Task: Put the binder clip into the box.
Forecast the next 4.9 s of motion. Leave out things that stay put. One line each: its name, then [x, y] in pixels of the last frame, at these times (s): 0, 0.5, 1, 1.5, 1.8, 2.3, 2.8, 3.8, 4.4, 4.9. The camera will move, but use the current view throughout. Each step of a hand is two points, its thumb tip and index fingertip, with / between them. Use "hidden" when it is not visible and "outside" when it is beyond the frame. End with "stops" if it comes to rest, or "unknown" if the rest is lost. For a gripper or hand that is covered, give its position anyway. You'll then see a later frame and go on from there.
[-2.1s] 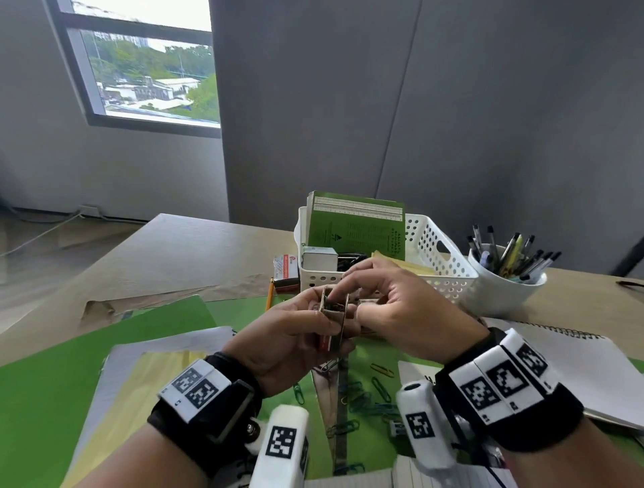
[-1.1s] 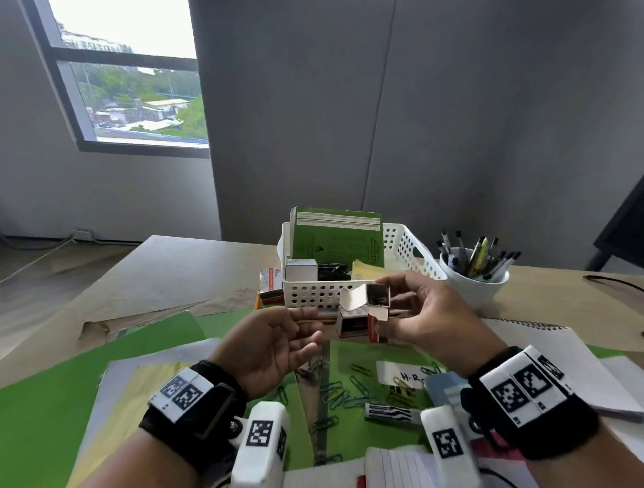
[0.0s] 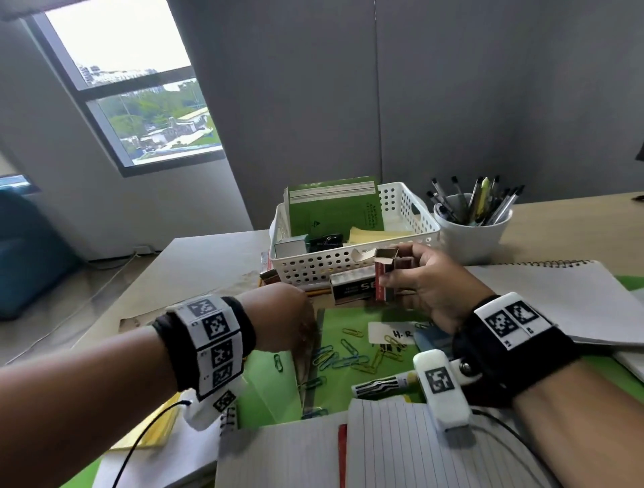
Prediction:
small red cardboard box: [384, 275] [384, 276] [372, 281] [377, 273] [377, 275] [380, 276] [381, 277] [381, 277] [377, 279] [369, 282]
left hand: [309, 328]/[318, 322] [301, 322]/[301, 324] [369, 270]/[363, 268] [283, 354]/[295, 326] [280, 358]/[294, 340] [281, 340]/[276, 347] [328, 396]/[320, 376] [336, 359]/[347, 324] [337, 294]/[338, 291] [364, 257]/[361, 255]
right hand: [378, 285]/[381, 259] [378, 286]/[381, 259] [369, 301]/[364, 265] [375, 288]/[370, 258] [379, 286]/[371, 258] [378, 285]/[374, 258] [377, 281]/[376, 259] [377, 282]/[376, 261] [376, 296]/[370, 263] [370, 303]/[361, 266]

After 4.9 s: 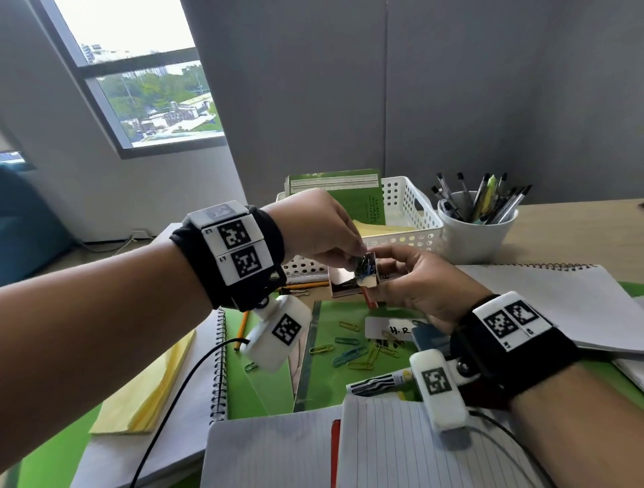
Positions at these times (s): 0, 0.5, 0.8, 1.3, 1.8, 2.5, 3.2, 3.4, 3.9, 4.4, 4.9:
small red cardboard box: [368, 277] [372, 273] [373, 273] [378, 272] [380, 269] [373, 272] [368, 271] [368, 275] [375, 265] stops
left hand: [365, 251]/[362, 249] [322, 253]/[326, 255] [257, 343]/[250, 348] [325, 325]/[320, 330] [356, 346]/[364, 337] [354, 258]/[348, 256] [359, 253]/[358, 253] [382, 256]/[376, 249] [382, 241]/[373, 244] [366, 262]/[357, 259] [374, 230]/[363, 234]
right hand: [368, 298]/[361, 260] [373, 289]/[366, 255] [374, 287]/[366, 256] [381, 286]/[372, 254] [377, 282]/[376, 252] [374, 293]/[366, 257] [371, 292]/[364, 254] [370, 292]/[363, 255] [374, 282]/[371, 250] stops

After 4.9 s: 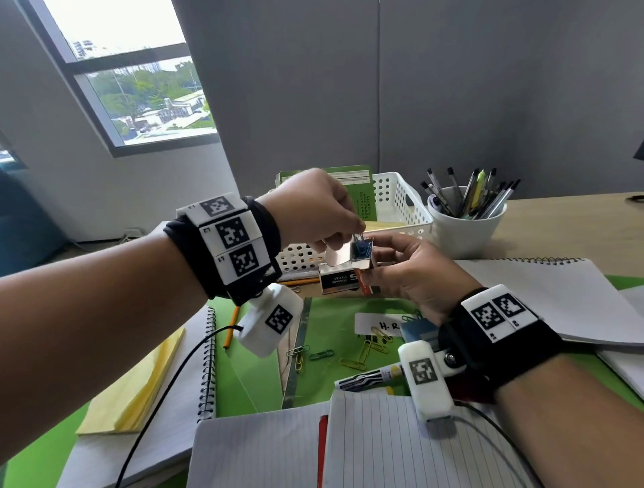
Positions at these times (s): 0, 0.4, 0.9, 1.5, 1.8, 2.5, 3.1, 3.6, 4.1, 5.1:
left hand: [362, 226]/[351, 230] [355, 214]/[349, 222] [366, 244]/[361, 243] [359, 233]/[356, 235] [364, 238]/[358, 240] [304, 345]/[303, 345] [347, 356]/[355, 323] [363, 350]/[381, 344] [359, 248]/[357, 242] [364, 250]/[359, 251]
right hand: [363, 281]/[358, 248] [362, 283]/[356, 247] [362, 276]/[358, 243] [363, 279]/[358, 244] [361, 284]/[355, 248] [367, 267]/[366, 239] [367, 269]/[366, 240] [368, 270]/[367, 242] [361, 287]/[355, 252] [361, 283]/[354, 250]

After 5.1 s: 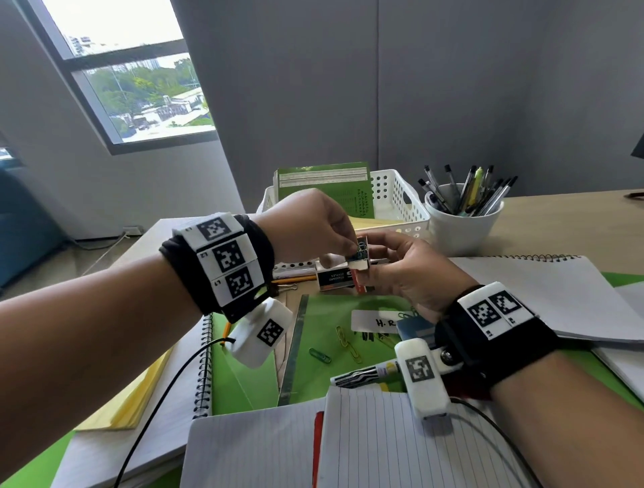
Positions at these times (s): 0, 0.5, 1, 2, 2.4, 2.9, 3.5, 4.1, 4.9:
small red cardboard box: [359, 264] [362, 260] [371, 256] [369, 257] [370, 258] [366, 261] [365, 253] [393, 234] [388, 239]
left hand: [360, 247]/[355, 247] [352, 237]/[359, 226] [335, 350]/[363, 345] [332, 346]/[336, 348] [338, 346]/[339, 347] [345, 287]/[332, 295] [359, 210]/[352, 216] [396, 336]/[412, 322] [340, 328]/[338, 334]
right hand: [357, 279]/[351, 247] [362, 275]/[357, 243] [367, 268]/[365, 239] [365, 268]/[362, 240] [365, 269]/[362, 240] [365, 275]/[361, 244] [364, 265]/[360, 233] [386, 243]/[390, 212] [381, 247]/[385, 216]

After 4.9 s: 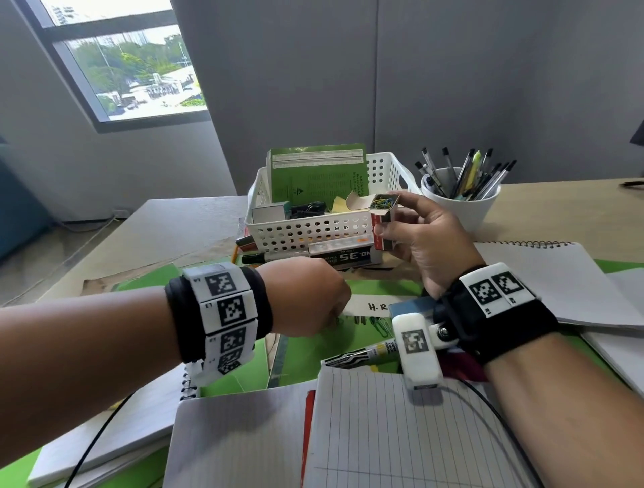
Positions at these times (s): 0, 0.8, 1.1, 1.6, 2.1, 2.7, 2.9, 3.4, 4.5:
small red cardboard box: [382, 221] [383, 221] [382, 222] [379, 226] [352, 247] [353, 240] [353, 241] [372, 230] [354, 242]
left hand: [332, 312]/[330, 317] [371, 340]/[373, 343] [353, 323]/[356, 315] [338, 316]/[322, 319] [352, 227]/[343, 227] [343, 221]/[349, 217] [341, 207]/[353, 206] [346, 271]/[342, 273] [337, 206]/[344, 207]
right hand: [375, 230]/[380, 198] [375, 229]/[380, 199] [374, 230]/[380, 200] [371, 234]/[375, 205] [351, 266]/[347, 226] [351, 259]/[348, 223] [354, 261]/[349, 223] [366, 241]/[368, 209] [355, 260]/[350, 224]

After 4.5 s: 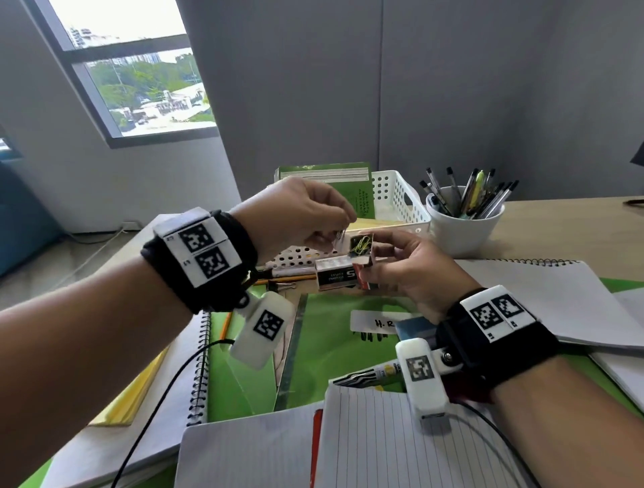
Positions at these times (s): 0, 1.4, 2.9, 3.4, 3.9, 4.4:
small red cardboard box: [361, 260] [458, 222] [393, 235] [355, 252] [285, 261] [286, 262]
left hand: [344, 225]/[351, 226] [432, 284]/[428, 268] [365, 194]/[356, 203] [352, 243]/[367, 244] [275, 256]/[295, 244] [276, 258]/[293, 251]
right hand: [362, 278]/[357, 242] [449, 229]/[454, 196] [382, 242]/[396, 209] [348, 264]/[351, 217] [388, 259]/[378, 258] [379, 277]/[369, 275]

